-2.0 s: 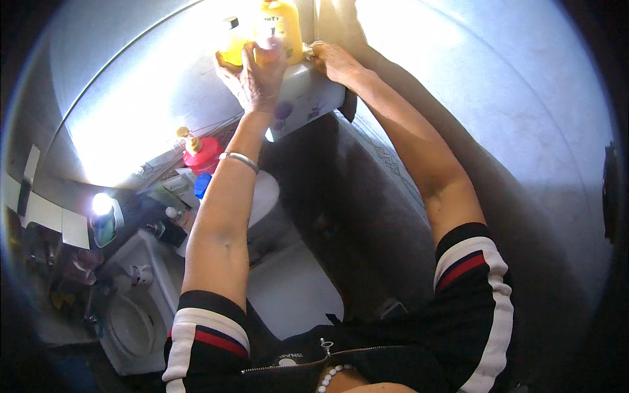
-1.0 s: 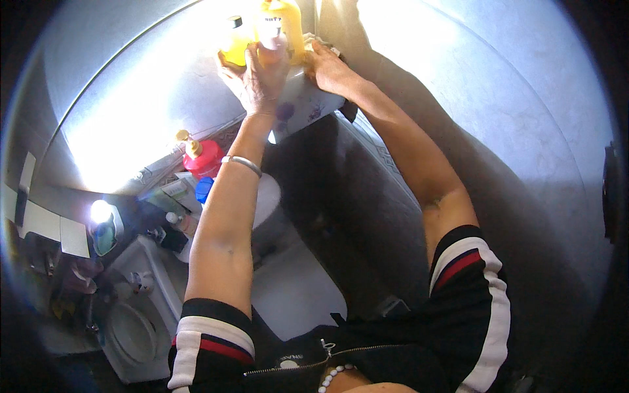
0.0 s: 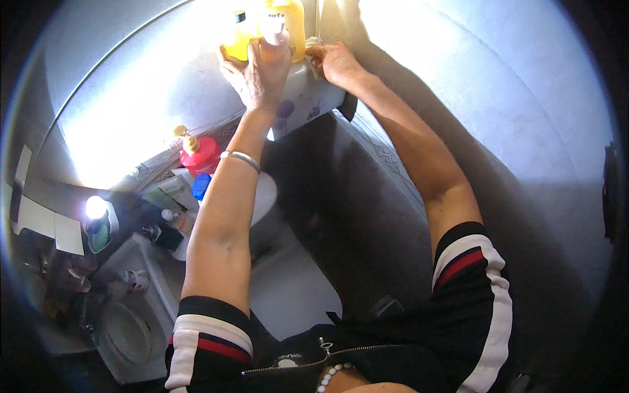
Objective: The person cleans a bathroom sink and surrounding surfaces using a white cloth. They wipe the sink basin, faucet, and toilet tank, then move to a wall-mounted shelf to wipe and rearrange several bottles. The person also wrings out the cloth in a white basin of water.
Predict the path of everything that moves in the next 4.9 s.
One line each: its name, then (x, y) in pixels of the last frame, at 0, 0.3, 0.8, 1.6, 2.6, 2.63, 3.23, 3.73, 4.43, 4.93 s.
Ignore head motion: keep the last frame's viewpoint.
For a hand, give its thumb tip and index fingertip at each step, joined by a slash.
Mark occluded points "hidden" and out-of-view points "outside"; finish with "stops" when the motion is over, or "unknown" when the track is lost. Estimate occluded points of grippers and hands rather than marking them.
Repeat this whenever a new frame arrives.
white cloth: (313, 51) (311, 43) (333, 55) hidden (313, 54) (311, 56) hidden hidden (297, 85) (327, 94)
large orange-yellow pump bottle: (286, 25) (286, 25) (286, 25) (286, 25) (284, 19) (285, 20) (312, 23) (320, 22) (322, 31) (322, 31)
small pink bottle: (274, 41) (274, 43) (269, 45) (273, 45) (270, 37) (270, 38) (273, 43) (272, 43) (301, 45) (336, 52)
clear yellow bottle with dark cap: (238, 40) (237, 41) (233, 43) (238, 43) (238, 44) (238, 44) (237, 43) (237, 43) (258, 37) (270, 38)
left hand: (292, 56)/(257, 38) (292, 55)/(255, 38) (287, 56)/(250, 38) (291, 56)/(255, 37) (290, 58)/(256, 40) (290, 57)/(255, 40) (283, 56)/(258, 38) (286, 56)/(255, 40) (275, 57)/(267, 32) (279, 47)/(255, 28)
right hand: (322, 55)/(309, 49) (317, 49)/(310, 49) (340, 57)/(333, 54) (312, 50)/(310, 47) (290, 39)/(292, 24) (287, 42)/(286, 30) (314, 40)/(333, 29) (315, 52)/(339, 36) (289, 66)/(296, 54) (316, 70)/(330, 56)

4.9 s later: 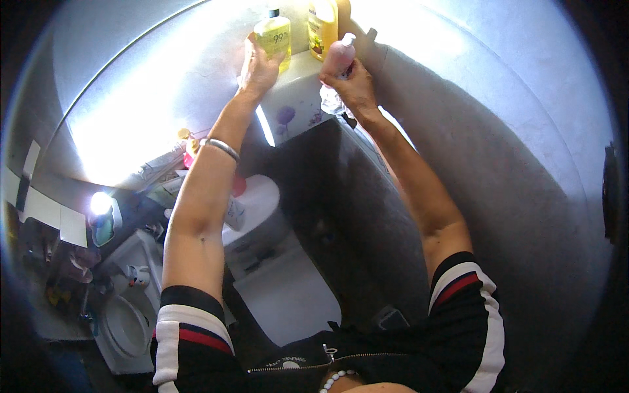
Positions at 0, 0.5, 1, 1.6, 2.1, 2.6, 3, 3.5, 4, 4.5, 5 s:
white cloth: (331, 100) (323, 97) (326, 90) (351, 284) (345, 290) (346, 293) (353, 272) (344, 90) (269, 115) (273, 114) (316, 118)
small pink bottle: (338, 58) (324, 53) (308, 48) (300, 59) stops
clear yellow bottle with dark cap: (274, 42) (292, 36) (289, 49) stops
white bottle with blue cap: (234, 212) (234, 212) (234, 212) (234, 212) (218, 201) (217, 59) (263, 54) (265, 64) stops
left hand: (284, 52)/(260, 32) (296, 47)/(267, 24) (220, 150)/(206, 141) (217, 205)/(185, 199) (235, 207)/(218, 199) (233, 41)/(230, 32) (268, 39)/(258, 32) (254, 76)/(233, 66) (262, 127)/(255, 106) (260, 134)/(255, 107) (212, 277)/(203, 263)
right hand: (320, 75)/(335, 61) (309, 76)/(326, 61) (306, 68)/(328, 55) (347, 263)/(350, 267) (341, 273)/(344, 276) (349, 277)/(350, 282) (365, 267)/(356, 263) (352, 96)/(358, 84) (283, 122)/(271, 109) (288, 134)/(269, 116) (312, 126)/(319, 102)

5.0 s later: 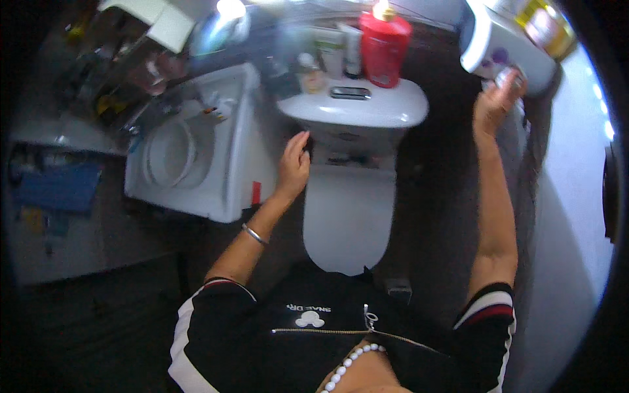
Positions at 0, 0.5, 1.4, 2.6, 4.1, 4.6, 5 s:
white cloth: (507, 79) (487, 78) (482, 88) (403, 122) (331, 196) stops
round white plastic basin: (168, 153) (168, 153) (168, 153) (168, 153) (168, 153) (180, 156) (183, 162)
left hand: (307, 150)/(307, 130) (258, 176)/(249, 159) (244, 169)/(230, 151) (242, 169)/(229, 151) (231, 160)/(213, 154) (192, 169)/(199, 168) (193, 181)/(196, 177)
right hand: (498, 83)/(519, 69) (485, 69)/(492, 71) (487, 89)/(491, 80) (414, 118)/(409, 109) (332, 195)/(334, 185) (337, 193)/(337, 192) (332, 190)/(332, 191)

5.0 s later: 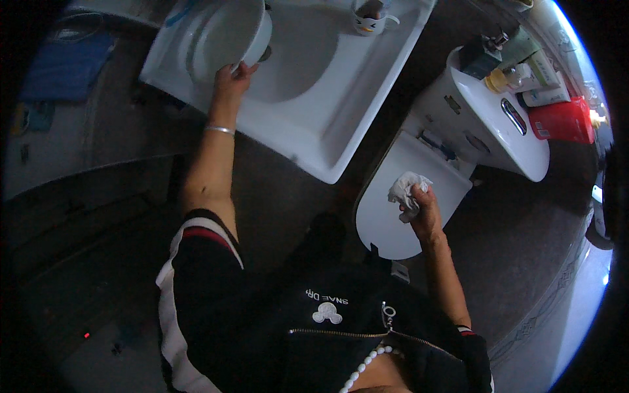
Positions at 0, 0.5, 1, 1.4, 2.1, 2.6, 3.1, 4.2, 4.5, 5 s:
white cloth: (407, 193) (364, 116) (308, 153) (384, 139) (423, 166) (436, 197) (447, 201) (440, 226) (443, 223) (453, 225)
round white plastic basin: (229, 37) (203, 126) (308, 197) (355, 186) (406, 195) (431, 227) (438, 234) (426, 231) (423, 230) (421, 229)
left hand: (230, 67)/(235, 62) (193, 188)/(188, 179) (273, 253)/(276, 240) (302, 233)/(304, 218) (340, 228)/(337, 207) (368, 240)/(366, 223) (376, 241)/(375, 228) (370, 238)/(372, 227) (370, 238)/(371, 227) (369, 233)/(368, 226)
right hand: (416, 184)/(410, 182) (360, 138)/(360, 106) (319, 183)/(302, 166) (362, 158)/(367, 142) (420, 178)/(417, 165) (436, 207)/(436, 194) (445, 221)/(447, 201) (444, 218)/(439, 205) (442, 213)/(451, 199) (458, 203)/(445, 213)

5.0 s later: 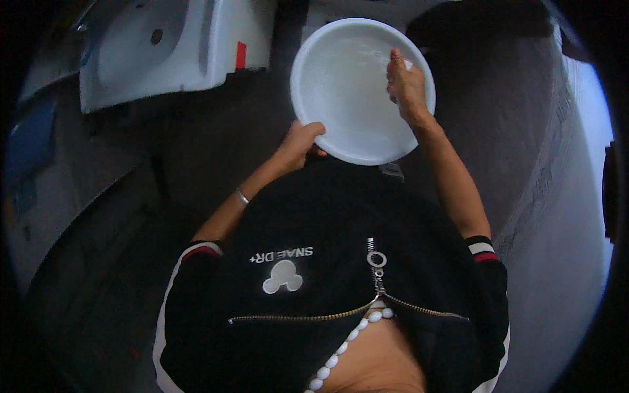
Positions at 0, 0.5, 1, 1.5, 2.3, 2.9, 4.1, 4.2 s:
white cloth: (403, 77) (378, 75) (382, 81) (400, 80) (409, 87) (398, 93) (355, 58) (350, 57)
round white plastic basin: (363, 91) (361, 92) (359, 93) (363, 87) (369, 92) (363, 91) (170, 57) (165, 60)
left hand: (323, 128)/(324, 125) (317, 126)/(315, 118) (316, 128)/(314, 119) (319, 122)/(321, 117) (322, 127)/(322, 119) (320, 128)/(319, 121) (158, 117)/(159, 112) (155, 119)/(155, 114)
right hand: (392, 52)/(388, 70) (371, 80)/(377, 72) (381, 98)/(372, 80) (407, 72)/(400, 64) (401, 71)/(400, 66) (407, 65)/(396, 76) (347, 58)/(355, 42) (340, 59)/(347, 41)

